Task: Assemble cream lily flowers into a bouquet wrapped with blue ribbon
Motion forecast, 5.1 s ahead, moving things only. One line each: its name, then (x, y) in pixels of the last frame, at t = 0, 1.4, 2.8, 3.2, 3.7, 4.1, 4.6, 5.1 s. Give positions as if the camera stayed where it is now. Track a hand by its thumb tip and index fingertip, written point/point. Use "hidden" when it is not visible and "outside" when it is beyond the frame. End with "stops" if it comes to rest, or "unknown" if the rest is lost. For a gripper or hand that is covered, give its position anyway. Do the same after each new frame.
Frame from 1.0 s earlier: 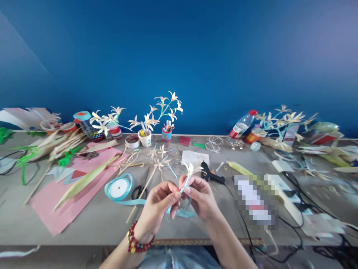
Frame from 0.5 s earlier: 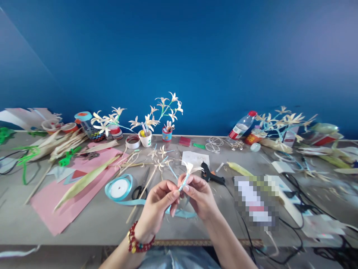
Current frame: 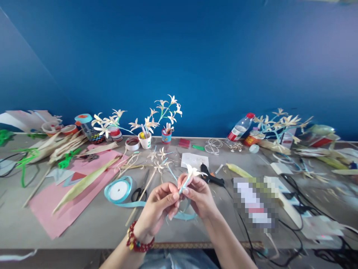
cream lily on long ribbon-wrapped stem: (189, 179) (190, 179) (179, 180) stops

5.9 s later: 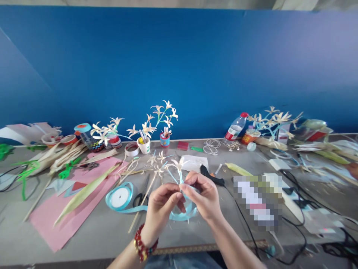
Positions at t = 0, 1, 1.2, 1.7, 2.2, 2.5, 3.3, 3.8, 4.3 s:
cream lily on long ribbon-wrapped stem: (180, 173) (180, 179) (186, 175) (186, 173) (189, 174) (190, 174) (184, 175) (177, 174) (183, 172)
left hand: (181, 192)/(181, 193) (181, 197)/(181, 202) (179, 193)/(182, 195) (177, 187)/(181, 191) (180, 189)/(182, 194) (180, 189)/(181, 192) (181, 190)/(182, 193) (179, 188)/(179, 195) (180, 189)/(180, 192)
right hand: (182, 185)/(189, 191) (182, 193)/(185, 194) (182, 188)/(188, 189) (181, 184)/(185, 187) stops

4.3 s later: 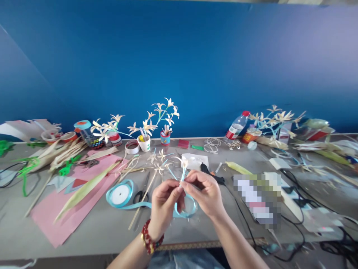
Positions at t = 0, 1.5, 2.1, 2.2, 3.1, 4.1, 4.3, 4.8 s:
cream lily on long ribbon-wrapped stem: (184, 170) (187, 177) (182, 171) (182, 171) (192, 173) (185, 170) (181, 172) (182, 166)
light blue satin ribbon: (183, 213) (189, 215) (189, 213) (189, 213) (193, 209) (185, 213) stops
left hand: (181, 187)/(181, 189) (182, 189)/(182, 192) (181, 190)/(181, 197) (182, 189)/(182, 197) (183, 190)/(184, 198) (182, 186)/(182, 190) stops

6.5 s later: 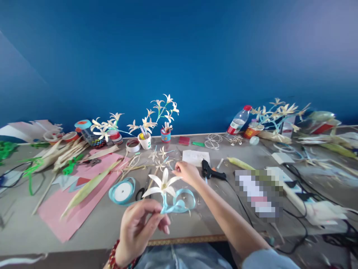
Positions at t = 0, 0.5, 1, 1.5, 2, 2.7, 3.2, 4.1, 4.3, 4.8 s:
cream lily on long ribbon-wrapped stem: (164, 189) (170, 174) (180, 168) (178, 164) (177, 163) (175, 165) (177, 163) (180, 163) (184, 167) (212, 232)
cream lily with short blue stem: (168, 163) (192, 158) (199, 166) (201, 167) (201, 167) (195, 163) (194, 163) (199, 164) (207, 171) (230, 226)
light blue satin ribbon: (179, 203) (181, 197) (183, 204) (183, 206) (183, 205) (181, 209) (180, 210) (184, 206) stops
left hand: (159, 210)/(159, 215) (167, 196)/(169, 200) (179, 190)/(179, 195) (178, 187)/(177, 194) (177, 186)/(178, 190) (176, 187)/(175, 191) (177, 185)/(176, 189) (178, 187)/(177, 189) (180, 191)/(179, 195) (172, 211)/(185, 212)
right hand: (174, 170)/(175, 170) (186, 169)/(190, 171) (190, 178)/(191, 180) (189, 177)/(189, 180) (188, 178)/(188, 180) (181, 185)/(182, 192) (183, 183)/(186, 190) (184, 185)/(185, 188) (185, 192)/(183, 193) (211, 166)/(209, 163)

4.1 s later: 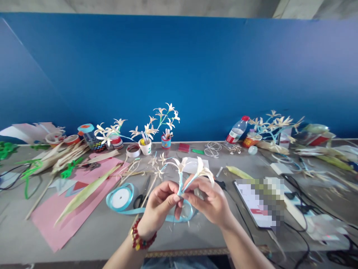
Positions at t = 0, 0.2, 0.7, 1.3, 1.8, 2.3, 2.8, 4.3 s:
cream lily on long ribbon-wrapped stem: (181, 171) (185, 174) (211, 243) (210, 261) (207, 258) (207, 268) outside (191, 219)
cream lily with short blue stem: (199, 172) (207, 180) (229, 236) (230, 255) (225, 251) (229, 261) (229, 266) (212, 218)
black hot glue gun: (218, 183) (218, 183) (207, 179) (207, 180) (216, 163) (224, 210) (220, 218) (208, 172)
light blue satin ribbon: (184, 215) (186, 214) (186, 214) (185, 215) (183, 214) (184, 211) (184, 213) (176, 213)
left hand: (178, 195)/(176, 197) (180, 199)/(178, 203) (172, 220)/(185, 221) (175, 225)/(176, 231) (175, 222)/(174, 227) (179, 225)/(174, 229) (182, 227)/(175, 232) (166, 206)/(173, 206)
right hand: (184, 193)/(185, 196) (185, 200)/(183, 201) (210, 174)/(209, 172) (216, 186)/(209, 181) (216, 168)/(210, 169) (228, 226)/(231, 228) (228, 230)/(237, 228) (211, 177)/(210, 174)

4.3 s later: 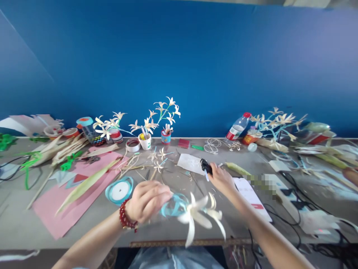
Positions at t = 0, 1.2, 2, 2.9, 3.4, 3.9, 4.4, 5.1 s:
cream lily on long ribbon-wrapped stem: (189, 211) (178, 159) (180, 163) (190, 173) (185, 164) (185, 163) (187, 158) (182, 157)
cream lily with short blue stem: (210, 211) (199, 157) (197, 162) (197, 174) (192, 166) (197, 179) (190, 181) (173, 175)
light blue satin ribbon: (175, 205) (182, 206) (181, 205) (188, 204) (184, 199) (188, 203) (184, 202) (188, 199)
left hand: (165, 198)/(172, 199) (179, 179)/(177, 183) (178, 187)/(175, 188) (180, 196)/(178, 197) (179, 184)/(179, 188) (180, 189)/(180, 195) (181, 189)/(182, 190) (178, 185)/(178, 189)
right hand: (210, 172)/(209, 169) (185, 179)/(186, 182) (182, 185)/(180, 183) (184, 194)/(183, 201) (183, 183)/(182, 188) (184, 193)/(186, 194) (183, 190)/(188, 187) (182, 184)/(183, 183)

